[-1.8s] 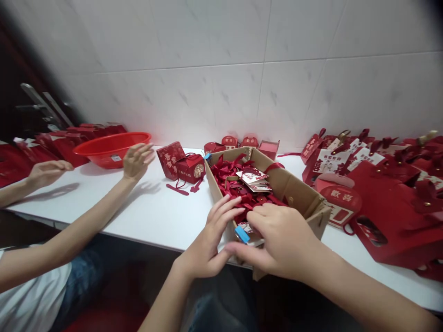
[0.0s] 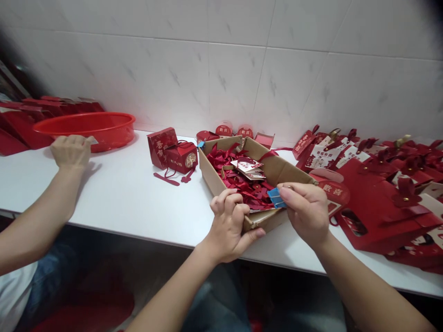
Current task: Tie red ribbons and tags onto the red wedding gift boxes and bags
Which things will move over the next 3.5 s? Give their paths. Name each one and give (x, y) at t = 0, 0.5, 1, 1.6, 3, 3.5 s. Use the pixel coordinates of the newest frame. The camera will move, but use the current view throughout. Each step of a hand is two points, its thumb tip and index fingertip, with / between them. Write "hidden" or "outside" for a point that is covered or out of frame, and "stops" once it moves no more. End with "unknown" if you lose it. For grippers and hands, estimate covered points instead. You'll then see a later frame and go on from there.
cardboard box of red ribbons and tags: (253, 183) (255, 184) (236, 184) (233, 179) (244, 190) (268, 191)
blue binder clip: (277, 197) (322, 284) (311, 211) (288, 194) (282, 187) (267, 205)
left hand: (262, 229)/(251, 214) (241, 225)/(243, 226) (206, 207)/(211, 185) (255, 219)/(263, 217) (201, 211)/(199, 193) (219, 191)/(229, 189)
right hand: (278, 189)/(297, 210) (345, 294)/(362, 302) (318, 213)/(308, 215) (292, 199)/(289, 175) (291, 182)/(286, 180) (277, 210)/(275, 198)

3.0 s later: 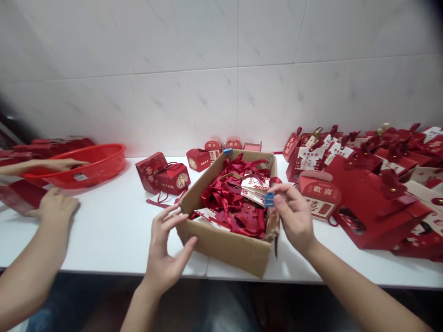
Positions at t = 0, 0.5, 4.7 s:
cardboard box of red ribbons and tags: (232, 208) (255, 208) (250, 201)
blue binder clip: (270, 199) (255, 223) (303, 198)
left hand: (192, 237)/(187, 220) (208, 213)/(218, 209) unknown
right hand: (274, 195)/(271, 193) (262, 228)/(259, 215) (303, 200)/(299, 195)

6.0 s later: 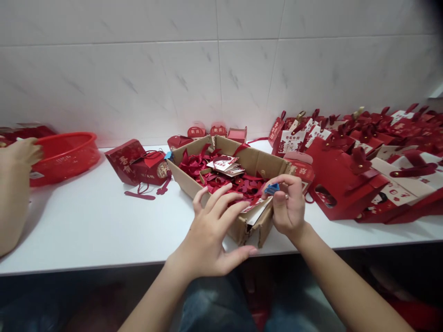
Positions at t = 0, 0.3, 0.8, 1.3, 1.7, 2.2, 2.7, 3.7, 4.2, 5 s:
cardboard box of red ribbons and tags: (232, 184) (228, 182) (226, 181) (222, 180) (220, 181) (218, 185) (216, 186) (213, 189) (219, 185) (222, 185)
blue binder clip: (272, 189) (260, 190) (257, 194) (259, 221) (264, 214) (253, 208) (246, 214) (267, 210) (272, 211) (279, 213)
left hand: (254, 246)/(249, 208) (264, 242)/(244, 214) (256, 227)/(244, 219) (255, 226)/(244, 222) (250, 229)/(247, 222) (246, 228)/(246, 223) (244, 228)/(233, 220) (245, 232)/(244, 220) (241, 225)/(235, 222) (236, 226)/(236, 221)
right hand: (274, 193)/(272, 183) (262, 195)/(260, 185) (259, 199)/(259, 180) (262, 228)/(250, 203) (266, 219)/(254, 196) (263, 219)/(258, 197) (254, 228)/(251, 201) (275, 217)/(257, 205) (266, 226)/(257, 217) (260, 220)/(259, 212)

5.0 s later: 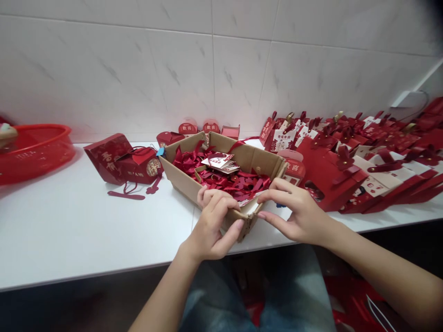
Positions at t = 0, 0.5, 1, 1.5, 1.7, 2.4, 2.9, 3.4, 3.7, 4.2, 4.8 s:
cardboard box of red ribbons and tags: (223, 179) (222, 176) (222, 174) (223, 174) (222, 173) (223, 172) (223, 172) (221, 175) (220, 173) stops
blue binder clip: (280, 205) (279, 204) (277, 204) (278, 204) (278, 203) (270, 203) (272, 199) (274, 195) (275, 193) (274, 200) (250, 202)
left hand: (239, 220)/(239, 214) (242, 215)/(236, 213) (245, 215)/(247, 199) (262, 222)/(242, 207) (258, 214)/(247, 200) (251, 210)/(245, 201) (250, 209)/(245, 202) (252, 210)/(241, 202) (253, 210)/(247, 207) (254, 210)/(248, 208) (256, 211)/(251, 206)
right hand: (263, 213)/(261, 205) (259, 211)/(258, 205) (261, 211)/(257, 205) (261, 211)/(256, 206) (259, 214)/(255, 207) (246, 212)/(256, 211) (248, 207)/(261, 212) (262, 206)/(258, 203) (282, 198)/(279, 199) (279, 212)/(268, 207) (264, 217)/(254, 198)

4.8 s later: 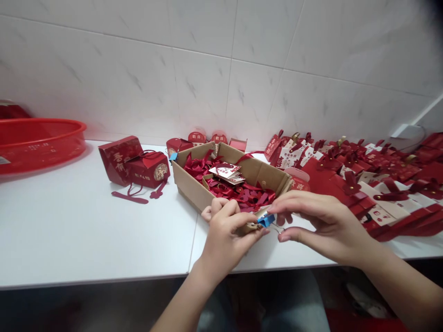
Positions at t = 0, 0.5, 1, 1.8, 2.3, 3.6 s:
cardboard box of red ribbons and tags: (230, 184) (230, 188) (230, 187) (232, 189) (237, 191) (223, 191)
blue binder clip: (266, 219) (262, 224) (256, 227) (205, 138) stops
left hand: (266, 229)/(261, 223) (266, 228)/(262, 223) (266, 227)/(261, 221) (266, 238)/(252, 206) (250, 238)/(243, 221) (193, 224)/(179, 211)
right hand: (280, 238)/(271, 216) (275, 226)/(267, 217) (270, 226)/(260, 224) (273, 232)/(258, 206) (292, 211)/(278, 192) (262, 220)/(256, 208)

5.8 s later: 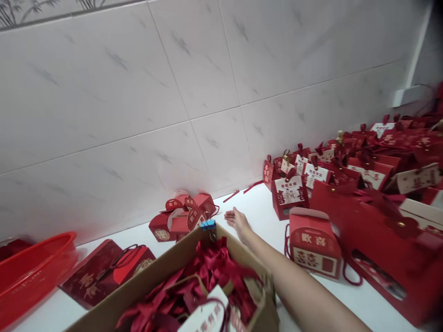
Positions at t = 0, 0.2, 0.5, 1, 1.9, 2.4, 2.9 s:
cardboard box of red ribbons and tags: hidden hidden (185, 302) (220, 253) (222, 231) (233, 215) (229, 216)
right hand: (228, 207)/(225, 208) (241, 214)/(237, 216) (264, 240)/(258, 235) (274, 253)/(262, 240) (256, 276)/(260, 247) (254, 268)/(267, 236) (251, 208)/(239, 205)

